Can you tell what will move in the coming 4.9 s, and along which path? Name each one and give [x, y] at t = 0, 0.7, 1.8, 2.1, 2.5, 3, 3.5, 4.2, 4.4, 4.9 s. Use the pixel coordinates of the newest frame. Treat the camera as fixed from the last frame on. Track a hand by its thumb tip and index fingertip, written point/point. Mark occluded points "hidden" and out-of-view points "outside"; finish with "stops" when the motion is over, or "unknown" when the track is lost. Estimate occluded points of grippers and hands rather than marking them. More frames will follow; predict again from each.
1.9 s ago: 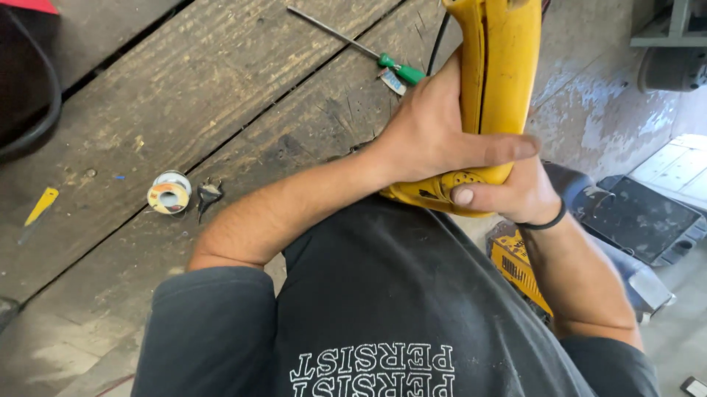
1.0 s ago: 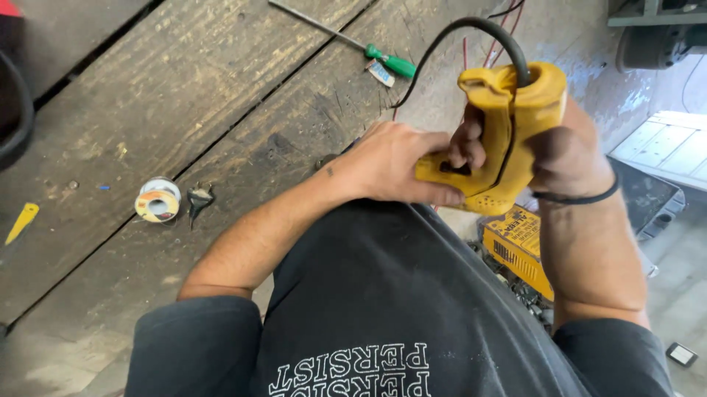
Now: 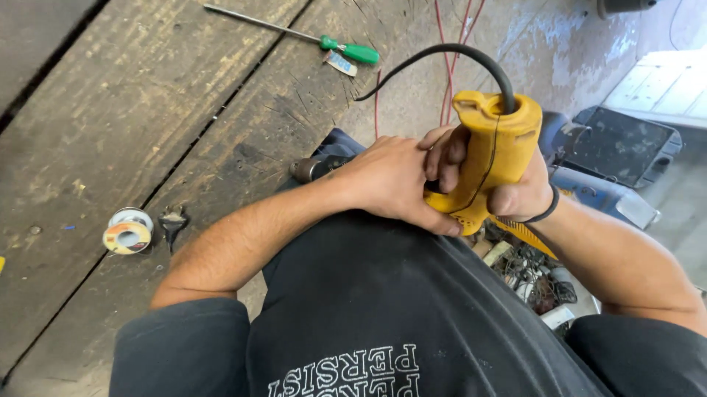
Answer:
yellow corded electric drill: [484, 171] [482, 166] [406, 128] [400, 126] [383, 169] [406, 172] [489, 199] [451, 186] [447, 189] [439, 203]
small dark screw: hidden hidden hidden hidden outside outside outside [567, 19] [622, 85] [605, 103]
left hand: [458, 232]/[437, 172] [453, 230]/[450, 177] [425, 192]/[409, 138] [412, 194]/[400, 150] [393, 237]/[359, 175] [437, 232]/[396, 171] [559, 210]/[468, 158] [513, 131]/[449, 144] [516, 132]/[454, 141] [519, 150]/[447, 154]
right hand: [497, 207]/[455, 159] [519, 189]/[460, 127] [417, 168]/[379, 94] [488, 147]/[395, 91] [474, 207]/[369, 154] [470, 192]/[372, 123] outside [592, 88]/[572, 83] [593, 120]/[584, 104] [568, 145]/[551, 138]

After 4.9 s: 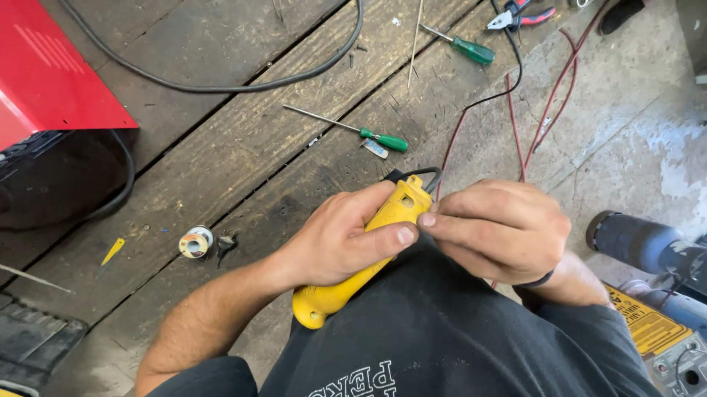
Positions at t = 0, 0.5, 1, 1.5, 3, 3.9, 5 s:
yellow corded electric drill: [356, 259] [362, 256] [357, 261] [357, 266] [368, 266] [371, 266] [422, 232]
small dark screw: [431, 206] [432, 214] [432, 223] [434, 234] [448, 233] [452, 234] hidden
left hand: [413, 231]/[376, 227] [418, 225]/[383, 224] [414, 235]/[381, 230] [415, 246]/[381, 235] [431, 249]/[388, 234] [431, 254]/[392, 236] [499, 203]/[449, 197]
right hand: [438, 233]/[427, 226] [438, 229]/[433, 217] [428, 238]/[437, 219] [429, 255]/[433, 227] [452, 252]/[459, 231] [455, 254]/[464, 231] [505, 101]/[491, 116]

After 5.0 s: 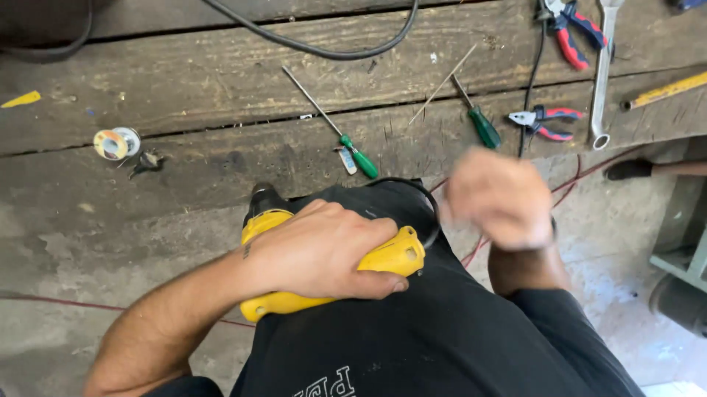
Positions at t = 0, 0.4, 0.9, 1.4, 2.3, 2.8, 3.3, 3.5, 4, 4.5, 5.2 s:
yellow corded electric drill: [320, 270] [310, 269] [313, 270] [313, 272] [318, 272] [316, 272] [318, 267] [318, 264] [320, 260] [315, 253] [335, 242]
small dark screw: hidden hidden [418, 257] [412, 275] [415, 279] hidden hidden hidden hidden hidden hidden
small dark screw: [372, 65] [372, 65] [372, 65] [372, 65] [372, 65] [372, 65] [372, 65] [372, 65] [372, 65] [372, 65] [357, 140]
left hand: [402, 287]/[367, 252] [401, 288]/[369, 257] [406, 284]/[370, 254] [402, 291]/[371, 259] [407, 295]/[374, 263] [408, 295]/[376, 263] [409, 292]/[376, 260] [411, 291]/[376, 260] [412, 282]/[380, 253] [299, 292]/[311, 233] [335, 277]/[334, 214]
right hand: [461, 199]/[445, 204] [415, 280]/[418, 270] [413, 273]/[420, 263] [429, 281]/[422, 263] [425, 276]/[423, 268] [416, 283]/[425, 269] [426, 274]/[418, 265] [420, 276]/[431, 262] [426, 266]/[430, 254] [436, 253]/[450, 241] [372, 92]/[376, 82]

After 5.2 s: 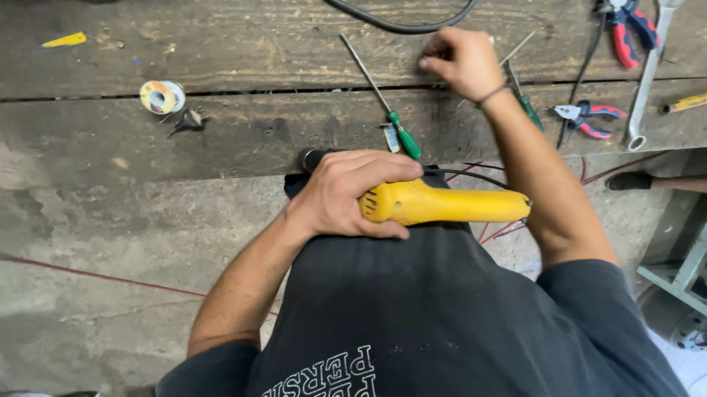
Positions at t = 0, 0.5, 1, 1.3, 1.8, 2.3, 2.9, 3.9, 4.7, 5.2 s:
yellow corded electric drill: [414, 202] [407, 174] [403, 171] [405, 172] [407, 175] [407, 178] [407, 178] [459, 162] [449, 110] [454, 110]
dark green-handled short screwdriver: [524, 101] [524, 101] [524, 101] [524, 101] [524, 101] [524, 101] [524, 101] [524, 88] [531, 105] [512, 86]
small dark screw: [435, 102] [433, 177] [429, 168] hidden hidden hidden hidden [474, 160] hidden hidden
left hand: [411, 238]/[416, 173] [436, 205]/[437, 152] [433, 197]/[433, 149] [435, 198]/[435, 150] [433, 200]/[436, 153] [437, 204]/[437, 154] [437, 202]/[438, 153] [461, 188]/[457, 143] [466, 101]/[460, 84] [467, 114]/[465, 76]
right hand: [426, 63]/[432, 52] [442, 194]/[441, 182] [432, 185]/[439, 174] [431, 188]/[440, 170] [430, 193]/[440, 169] [438, 190]/[436, 177] [439, 190]/[438, 176] [525, 117]/[541, 93] [555, 121]/[549, 103] [532, 98]/[539, 79]

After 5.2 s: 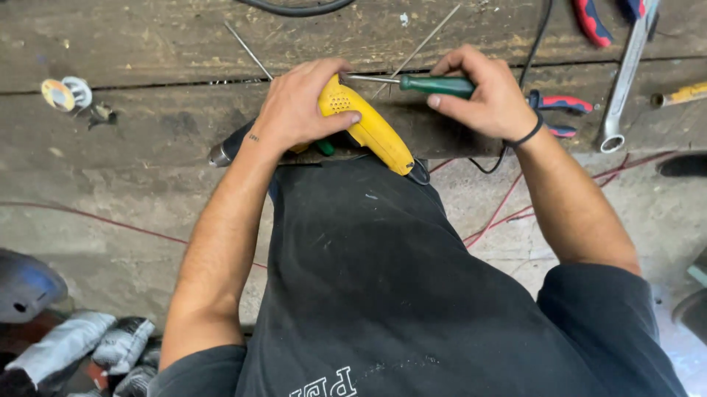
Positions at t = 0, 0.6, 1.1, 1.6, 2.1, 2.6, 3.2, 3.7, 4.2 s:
dark green-handled short screwdriver: [411, 83] [412, 56] [407, 50] [407, 46] [406, 49] [400, 40] [398, 42] [399, 43] [391, 46]
right hand: [433, 99]/[442, 75] [435, 56]/[434, 39] [430, 57]/[434, 26] [433, 12]/[450, 22] [447, 15]/[469, 29] [440, 26]/[448, 1] [437, 0]/[460, 12] [443, 29]/[449, 5] [427, 31]/[436, 16]

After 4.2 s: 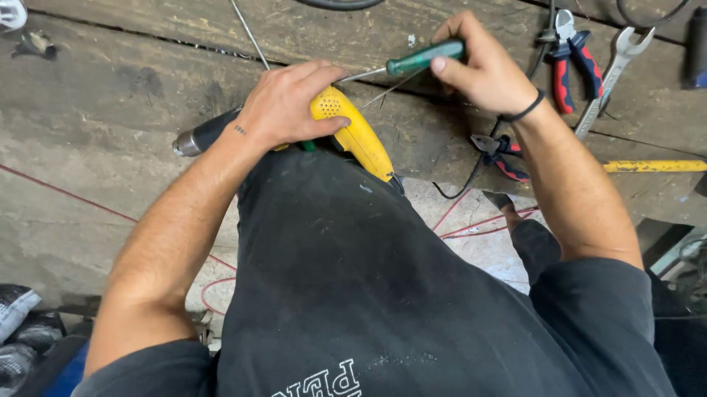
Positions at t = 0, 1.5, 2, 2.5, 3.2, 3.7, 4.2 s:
left hand: [341, 123]/[344, 71] [339, 123]/[340, 73] [340, 122]/[342, 73] [340, 122]/[339, 74] [339, 123]/[343, 69] [325, 97]/[338, 62] [311, 87]/[334, 66]
right hand: [432, 60]/[441, 48] [421, 40]/[435, 61] [432, 40]/[447, 57] [423, 53]/[431, 41] [419, 49]/[432, 40] [418, 43]/[429, 31] [416, 45]/[426, 34]

